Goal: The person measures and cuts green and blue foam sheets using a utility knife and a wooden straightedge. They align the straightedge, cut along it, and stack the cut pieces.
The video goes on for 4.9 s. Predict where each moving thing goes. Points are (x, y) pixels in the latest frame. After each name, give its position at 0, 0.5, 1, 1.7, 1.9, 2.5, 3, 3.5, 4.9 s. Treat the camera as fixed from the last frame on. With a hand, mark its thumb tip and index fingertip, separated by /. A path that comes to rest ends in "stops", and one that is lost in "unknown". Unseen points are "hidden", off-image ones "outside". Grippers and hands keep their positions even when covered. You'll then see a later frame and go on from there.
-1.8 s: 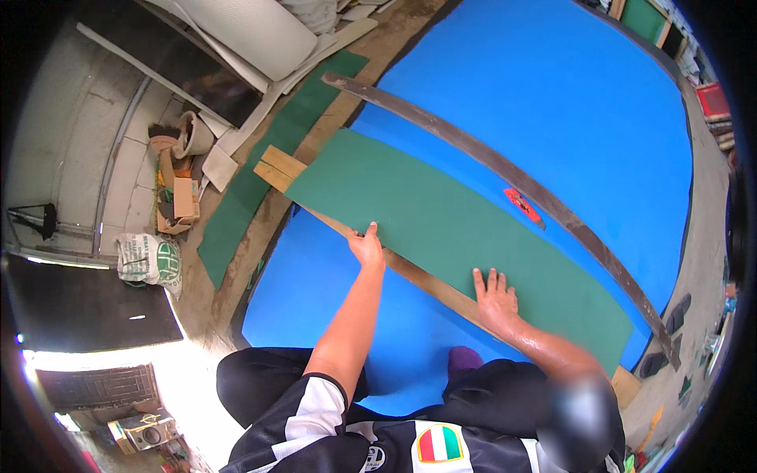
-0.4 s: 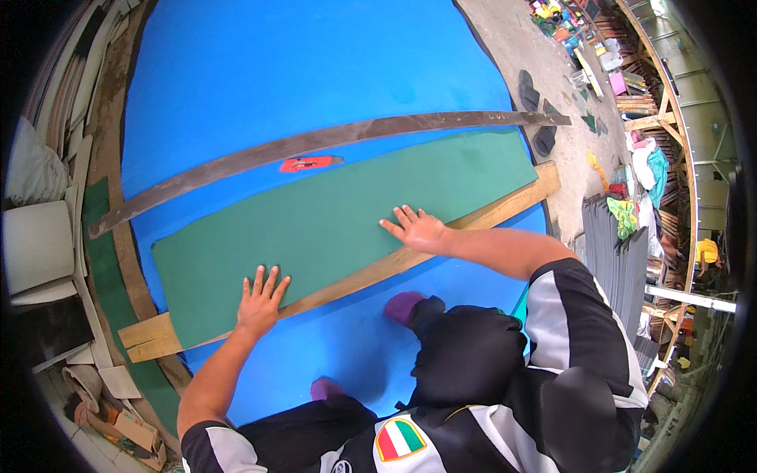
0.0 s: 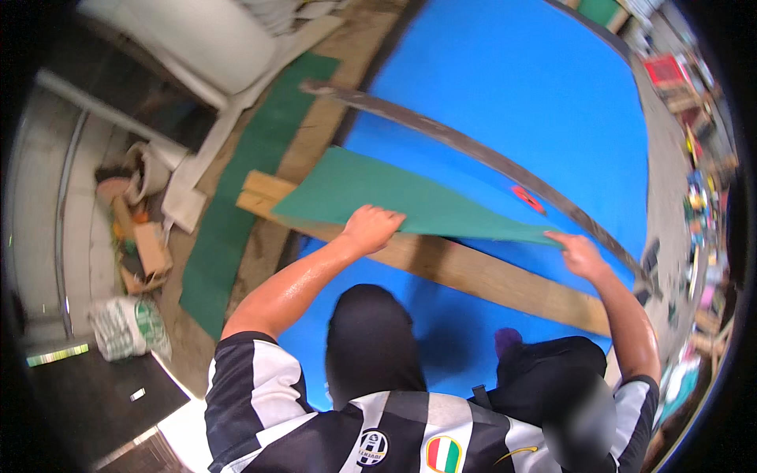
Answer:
long green foam strip: (420, 203) (285, 165) (181, 178) (254, 213) (252, 201) (259, 198) (258, 203) (273, 123) (273, 123)
left hand: (382, 231)/(396, 219) (184, 249)/(189, 236) (141, 293)/(136, 282) (240, 316)/(233, 304) (241, 320)/(228, 306) (245, 308)/(233, 294) (250, 320)/(237, 306) (243, 287)/(235, 279) unknown
right hand: (565, 250)/(546, 231) (417, 82)/(398, 77) (236, 69)/(222, 67) (308, 137)/(296, 140) (299, 136)/(285, 139) (309, 132)/(297, 132) (303, 145)/(293, 145) (263, 198)/(250, 184) unknown

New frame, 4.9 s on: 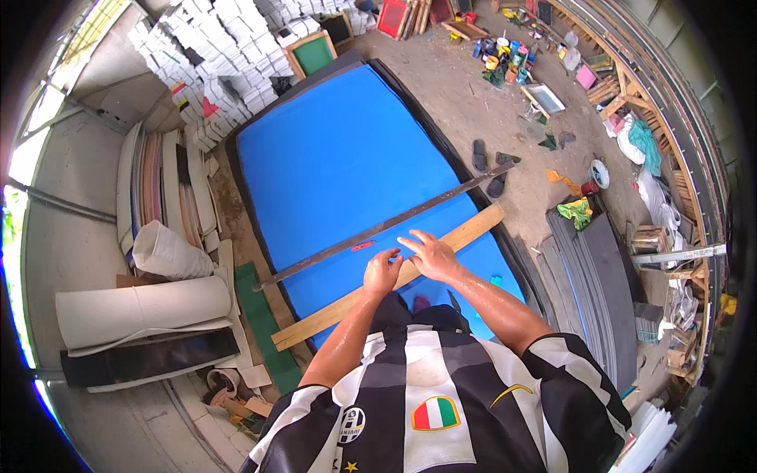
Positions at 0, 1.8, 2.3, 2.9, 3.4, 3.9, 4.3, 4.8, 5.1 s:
large blue foam sheet: (355, 195) (355, 195) (355, 195) (355, 195) (355, 195) (355, 195) (355, 195) (345, 136) (341, 134)
left hand: (401, 257)/(396, 249) (378, 56)/(376, 59) (354, 37)/(353, 41) (328, 40)/(327, 46) (348, 40)/(350, 46) (364, 58)/(367, 62) (382, 87)/(389, 91) (386, 99)/(397, 99) (387, 99)/(401, 99)
right hand: (412, 258)/(400, 239) (384, 46)/(375, 41) (357, 26)/(349, 25) (330, 35)/(321, 38) (345, 40)/(339, 45) (349, 51)/(345, 55) (349, 88)/(346, 90) (345, 94)/(344, 92) (345, 93)/(344, 89)

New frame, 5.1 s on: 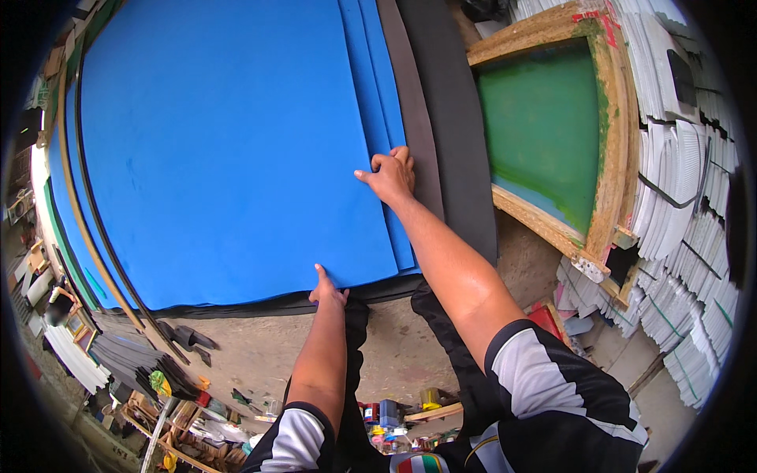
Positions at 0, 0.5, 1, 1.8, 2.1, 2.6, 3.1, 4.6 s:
large blue foam sheet: (207, 148) (205, 141) (213, 170) (204, 153) (194, 159) (189, 154) (120, 180) (183, 120)
left hand: (316, 262)/(321, 283) (313, 267)/(322, 274) (335, 266)/(343, 282) (338, 275)/(340, 288) (358, 278)/(351, 294) (399, 279)/(385, 301) (429, 275)/(406, 275) (85, 388)/(95, 374)
right hand: (359, 174)/(379, 176) (350, 185)/(373, 184) (379, 181)/(399, 181) (359, 99)/(373, 101) (388, 97)/(399, 97) (444, 82)/(455, 82) (471, 117)/(481, 97) unknown

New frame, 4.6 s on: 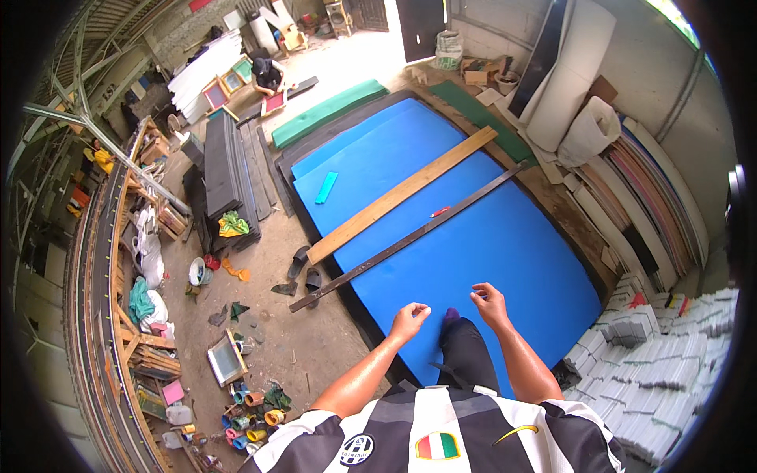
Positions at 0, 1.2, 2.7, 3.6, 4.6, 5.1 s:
left hand: (429, 307)/(425, 308) (402, 154)/(401, 160) (370, 63)/(370, 67) (389, 70)/(389, 75) (380, 110)/(387, 115) (382, 137)/(386, 146)
right hand: (472, 293)/(474, 286) (437, 139)/(439, 138) (397, 70)/(402, 72) (391, 81)/(394, 84) (375, 116)/(376, 122) (365, 148)/(372, 154)

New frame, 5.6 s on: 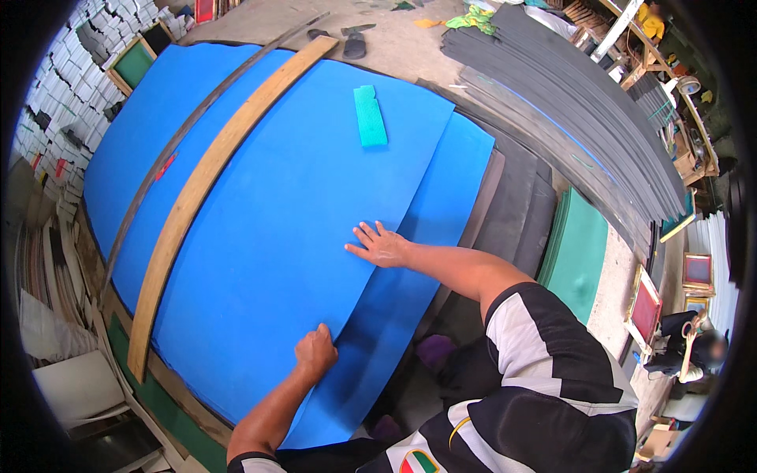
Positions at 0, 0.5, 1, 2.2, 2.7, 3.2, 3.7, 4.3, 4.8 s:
large blue foam sheet: (248, 201) (248, 199) (229, 204) (243, 210) stops
long wooden plank: (201, 177) (201, 177) (201, 177) (201, 177) (190, 199) (197, 193) (293, 240) (374, 301) (412, 304)
left hand: (332, 347)/(321, 336) (323, 359)/(318, 354) (328, 357)/(323, 352) (271, 281)/(249, 275) (279, 282)/(258, 276) (275, 276)/(251, 270) (273, 316)/(247, 286) (313, 360)/(297, 335) (353, 336)/(332, 307)
right hand: (367, 253)/(347, 243) (365, 269)/(344, 259) (367, 267)/(345, 260) (237, 221)/(220, 190) (231, 198)/(197, 188) (235, 206)/(198, 199) (308, 269)/(273, 250) (391, 337)/(350, 338) (415, 353)/(377, 361)

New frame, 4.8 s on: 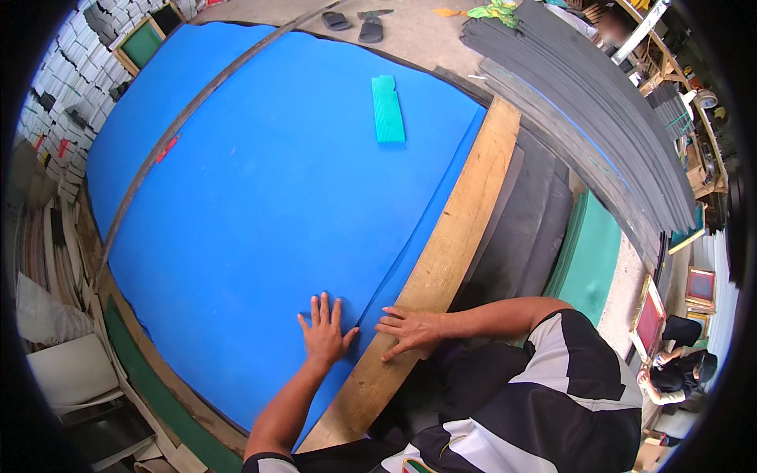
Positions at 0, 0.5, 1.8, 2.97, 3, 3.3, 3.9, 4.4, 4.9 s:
large blue foam sheet: (254, 195) (255, 192) (258, 219) (267, 193) stops
long wooden plank: (423, 302) (404, 288) (238, 456) (391, 251) (389, 251) (383, 252) (382, 261) (393, 267) (398, 264)
left hand: (358, 332)/(337, 301) (304, 313)/(299, 313) (327, 389)/(311, 357) (359, 289)/(345, 269) (355, 287)/(343, 269) (343, 283)/(336, 271) (346, 286)/(337, 271) (370, 300)/(362, 275) (379, 310)/(372, 278)
right hand: (422, 353)/(383, 359) (399, 343)/(365, 344) (378, 309)/(350, 285) (416, 211)/(419, 216) (413, 210)/(418, 216) (404, 205)/(425, 196) (363, 240)/(360, 219) (396, 248)/(394, 237) (381, 226)/(377, 197)

